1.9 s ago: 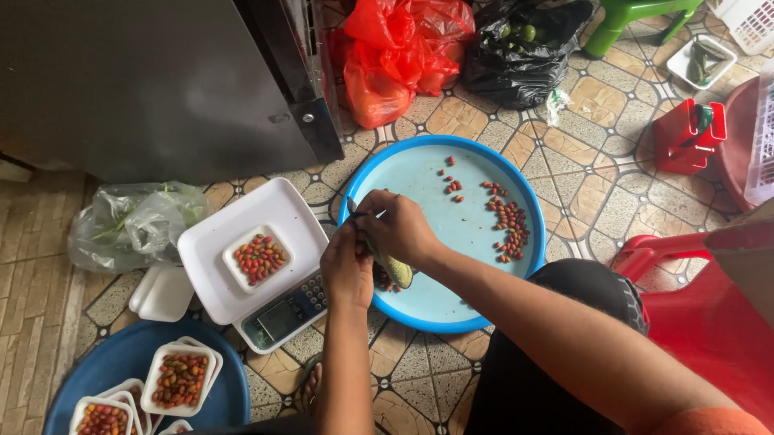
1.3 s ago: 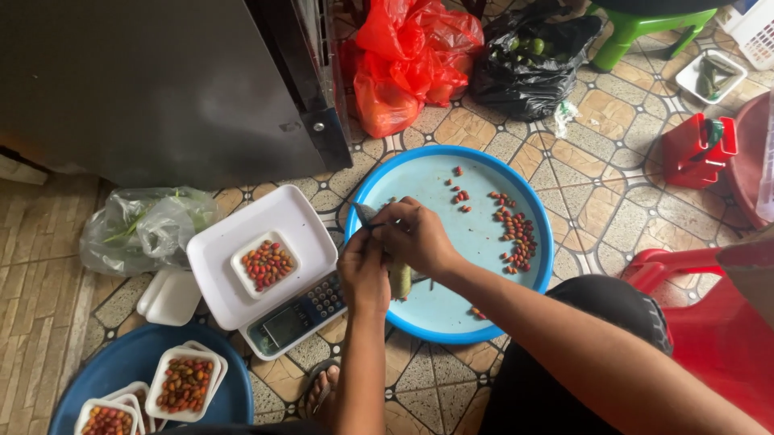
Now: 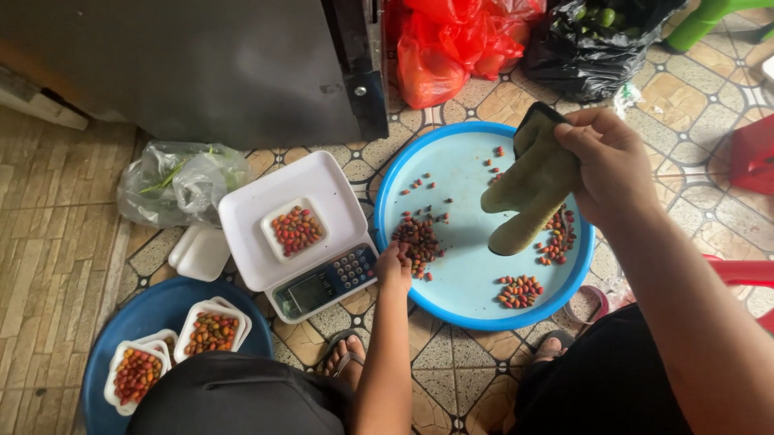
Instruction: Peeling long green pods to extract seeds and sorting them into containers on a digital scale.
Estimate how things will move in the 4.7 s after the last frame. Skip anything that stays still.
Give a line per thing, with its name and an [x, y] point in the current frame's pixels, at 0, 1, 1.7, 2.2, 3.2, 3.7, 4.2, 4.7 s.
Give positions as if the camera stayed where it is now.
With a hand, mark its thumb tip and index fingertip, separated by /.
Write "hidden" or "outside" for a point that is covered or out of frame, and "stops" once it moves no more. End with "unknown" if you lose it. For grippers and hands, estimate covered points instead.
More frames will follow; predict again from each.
long olive-green pod-like piece with dark edges: [532, 179] [465, 230] [475, 228] [471, 222] [475, 214] [483, 200] [479, 208] [493, 204]
left hand: [397, 249]/[397, 238] [447, 193]/[449, 183] [469, 195]/[470, 183] [464, 196]/[465, 189] [459, 197]/[462, 182] [337, 217]/[334, 211] [321, 225]/[320, 224] [320, 210]/[317, 207]
right hand: [560, 129]/[567, 125] [449, 196]/[445, 182] [473, 186]/[471, 182] [463, 189]/[464, 183] [476, 175]/[477, 169] [516, 164]/[519, 162] [509, 168]/[510, 160] [513, 163]/[514, 155]

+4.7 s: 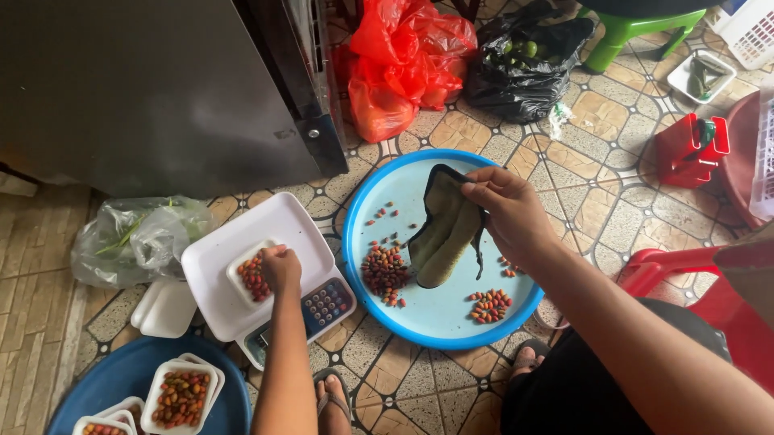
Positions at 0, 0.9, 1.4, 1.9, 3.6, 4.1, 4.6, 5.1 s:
long olive-green pod-like piece with dark edges: [446, 226] [440, 233] [439, 254] [442, 255] [433, 247] [465, 219] [497, 192] [508, 184]
left hand: [290, 250]/[286, 247] [410, 222]/[404, 204] [430, 229]/[426, 223] [432, 227]/[430, 218] [368, 225]/[371, 217] [286, 257]/[287, 252] [342, 248]/[339, 245] [469, 303]/[474, 295]
right hand: [459, 187]/[459, 179] [449, 196]/[448, 191] [436, 222]/[429, 213] [436, 214]/[428, 211] [457, 194]/[462, 189] unknown

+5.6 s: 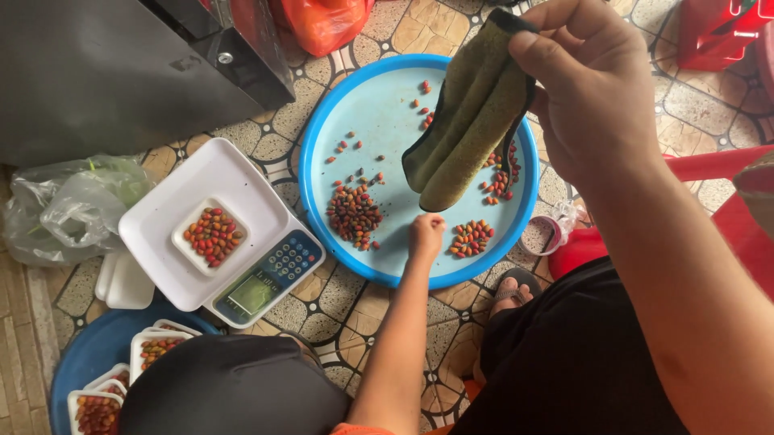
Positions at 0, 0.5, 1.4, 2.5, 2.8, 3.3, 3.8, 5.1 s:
long olive-green pod-like piece with dark edges: [472, 111] [470, 137] [465, 172] [478, 150] [472, 148] [464, 151] [463, 144] [381, 220]
left hand: [443, 223]/[442, 220] [427, 160]/[418, 147] [434, 157]/[431, 142] [472, 242]/[469, 241] [477, 242]/[475, 236] [475, 234]/[475, 235] [420, 217]/[421, 203] [367, 187]/[374, 184]
right hand: [515, 42]/[527, 33] [487, 89]/[488, 83] [474, 114]/[477, 104] [499, 95]/[507, 88] [490, 95]/[495, 90] [484, 91]/[489, 87] [486, 85]/[491, 81] [372, 181]/[361, 171]

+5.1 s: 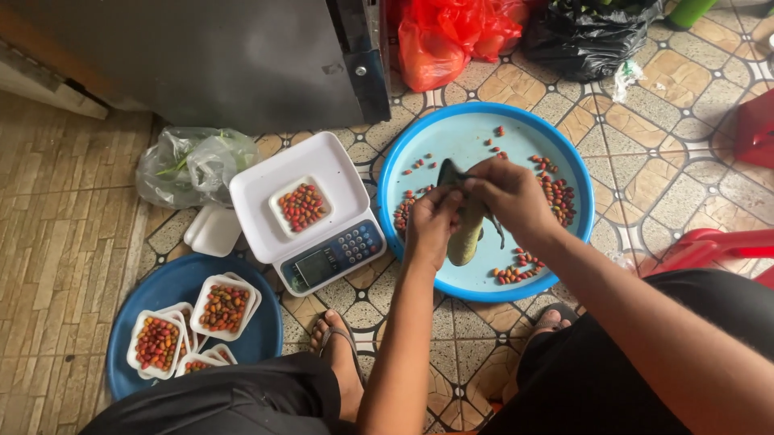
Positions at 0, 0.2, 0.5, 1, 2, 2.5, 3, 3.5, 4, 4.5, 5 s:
long olive-green pod-like piece with dark edges: [467, 220] [469, 220] [467, 228] [463, 232] [471, 228] [474, 224] [475, 208] [517, 177] [503, 178] [508, 170] [470, 215]
left hand: [461, 191]/[466, 190] [465, 193]/[469, 190] [466, 195]/[469, 191] [465, 203]/[465, 193] [461, 196]/[460, 189] [452, 198]/[457, 190] [406, 195]/[407, 189] [287, 226]/[288, 225] [294, 227]/[295, 223] [382, 184]/[389, 179] [464, 191]/[457, 178]
right hand: [470, 184]/[462, 175] [470, 185]/[463, 178] [468, 194]/[467, 187] [468, 196]/[467, 193] [465, 188]/[463, 182] [469, 186]/[466, 181] [494, 160]/[494, 146] [563, 124]/[571, 117] [554, 125]/[556, 115] [551, 120]/[552, 112] [472, 185]/[469, 172]

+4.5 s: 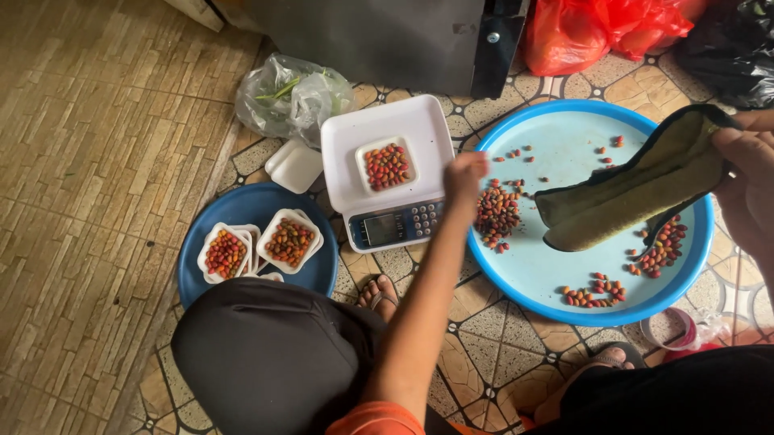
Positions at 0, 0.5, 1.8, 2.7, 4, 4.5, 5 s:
long olive-green pod-like piece with dark edges: [639, 181] [582, 220] [576, 224] [583, 197] hidden [703, 152] [763, 154]
left hand: [480, 160]/[487, 157] [584, 191]/[579, 176] [575, 198]/[574, 183] [501, 174]/[506, 158] [403, 172]/[405, 170] [486, 205]/[490, 199] [546, 292]/[557, 298]
right hand: [722, 136]/[729, 127] [597, 187]/[598, 173] [583, 181]/[583, 170] [640, 149]/[650, 140] unknown

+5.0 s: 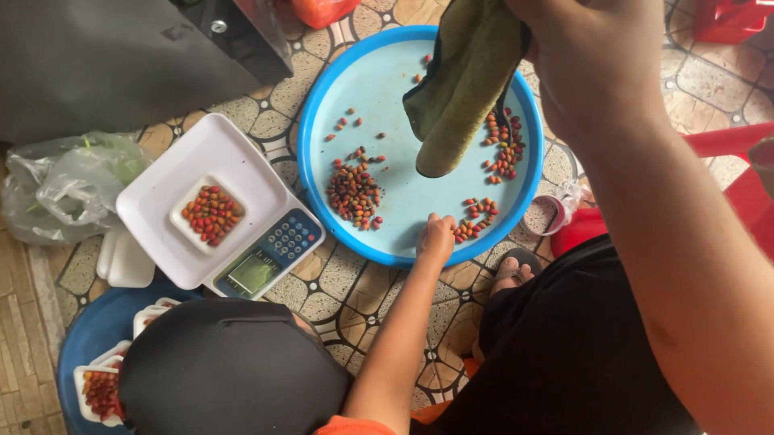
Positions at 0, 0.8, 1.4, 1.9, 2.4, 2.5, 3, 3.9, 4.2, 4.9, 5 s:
long olive-green pod-like piece with dark edges: [466, 80] [454, 80] [470, 80] [468, 88] [468, 96] [468, 94] [468, 89] [468, 84] [448, 112] [411, 157] [409, 178]
left hand: [443, 232]/[454, 232] [472, 225]/[476, 219] [455, 206]/[459, 204] [403, 212]/[406, 204] [401, 225]/[407, 223] [404, 223]/[410, 218] [451, 219]/[448, 211] [429, 186]/[433, 187] [393, 159]/[389, 148] [394, 154]/[401, 146] [385, 155]/[392, 148]
right hand: outside outside outside outside outside outside outside [488, 16]/[492, 8] [454, 48]/[456, 45] [404, 134]/[389, 123] [396, 146]/[386, 138]

